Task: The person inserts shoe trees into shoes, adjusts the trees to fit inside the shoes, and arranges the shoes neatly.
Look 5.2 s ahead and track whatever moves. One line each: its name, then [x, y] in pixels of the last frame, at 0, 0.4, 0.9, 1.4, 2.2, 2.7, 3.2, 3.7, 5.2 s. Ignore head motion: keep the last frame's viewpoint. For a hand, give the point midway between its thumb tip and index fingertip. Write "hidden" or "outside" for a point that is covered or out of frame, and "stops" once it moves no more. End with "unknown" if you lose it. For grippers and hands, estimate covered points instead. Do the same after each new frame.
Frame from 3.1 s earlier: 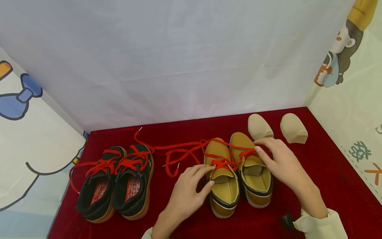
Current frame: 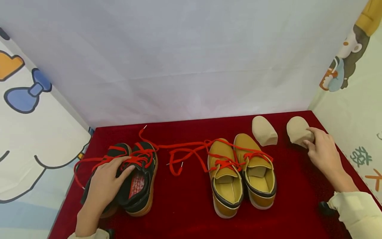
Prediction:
beige shoe tree: [299, 131] [299, 131] [288, 132] [275, 135] [244, 149] [223, 164] [202, 174] [183, 181] [139, 194]
right hand: [298, 134] [299, 134] [289, 134] [275, 137] [248, 149] [228, 162] [208, 170] [190, 176] [145, 185]

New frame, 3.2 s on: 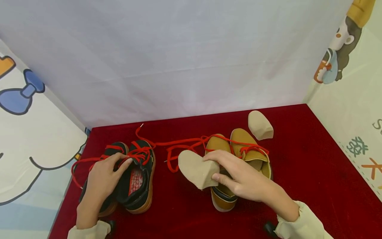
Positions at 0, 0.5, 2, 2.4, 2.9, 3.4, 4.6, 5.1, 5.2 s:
beige shoe tree: [197, 169] [178, 177] [134, 191] [127, 194] [120, 192] [123, 185] [127, 184] [129, 182] [129, 181]
left hand: [132, 156] [132, 157] [133, 157] [133, 158] [132, 159] [126, 158] [128, 176] [131, 174] [131, 174]
right hand: [204, 166] [186, 172] [142, 183] [133, 187] [126, 181] [131, 173] [134, 172] stops

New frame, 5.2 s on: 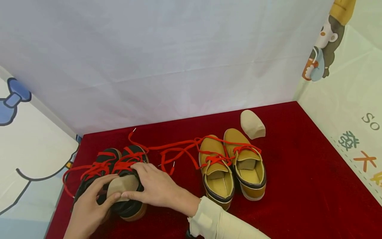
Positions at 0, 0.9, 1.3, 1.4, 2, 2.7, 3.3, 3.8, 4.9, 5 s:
beige shoe tree: [122, 187] [124, 185] [125, 184] [125, 183] [124, 184] [125, 183] [128, 182] stops
left hand: [124, 179] [122, 181] [119, 181] [119, 183] [129, 197] [130, 196] [124, 182] [123, 181] stops

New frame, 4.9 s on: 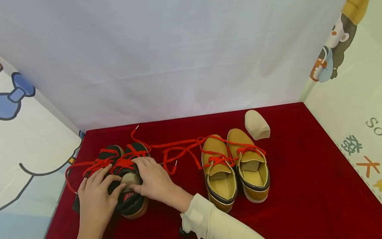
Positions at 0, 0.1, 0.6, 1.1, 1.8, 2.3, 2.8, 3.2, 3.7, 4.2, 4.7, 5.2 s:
left hand: [124, 179] [125, 177] [129, 174] [127, 170] [125, 171] [127, 171] [126, 169] [126, 169] [125, 169] [118, 170] [105, 171] [98, 172]
right hand: [133, 170] [133, 170] [133, 171] [132, 171] [139, 167] [140, 168] [139, 167] [140, 166] [149, 165] [170, 154] [198, 142] [218, 136]

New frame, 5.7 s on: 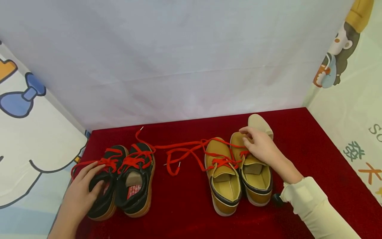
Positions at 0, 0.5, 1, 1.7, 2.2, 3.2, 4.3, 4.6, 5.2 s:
beige shoe tree: [260, 125] [260, 125] [257, 127] [258, 128] [258, 128] [253, 124] [222, 134] [211, 141] [185, 152]
left hand: [107, 171] [107, 166] [106, 165] [105, 166] [105, 166] [103, 166] stops
right hand: [236, 134] [246, 132] [253, 132] [257, 133] [257, 132] [253, 127] [226, 136] [214, 142] [191, 152]

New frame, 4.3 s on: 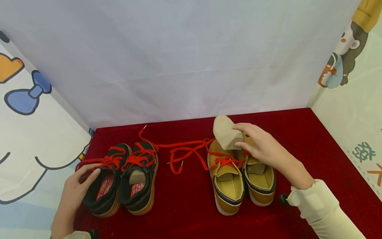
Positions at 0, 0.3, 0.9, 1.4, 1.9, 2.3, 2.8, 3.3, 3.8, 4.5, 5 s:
beige shoe tree: [227, 133] [215, 139] [190, 150] [168, 161] [146, 173] [134, 185] [124, 188] [116, 189] [106, 193] [99, 196] [97, 194]
right hand: [230, 136] [218, 142] [195, 151] [176, 160] [156, 171] [144, 181] [133, 184] [126, 186] [110, 187] [102, 187] [101, 183]

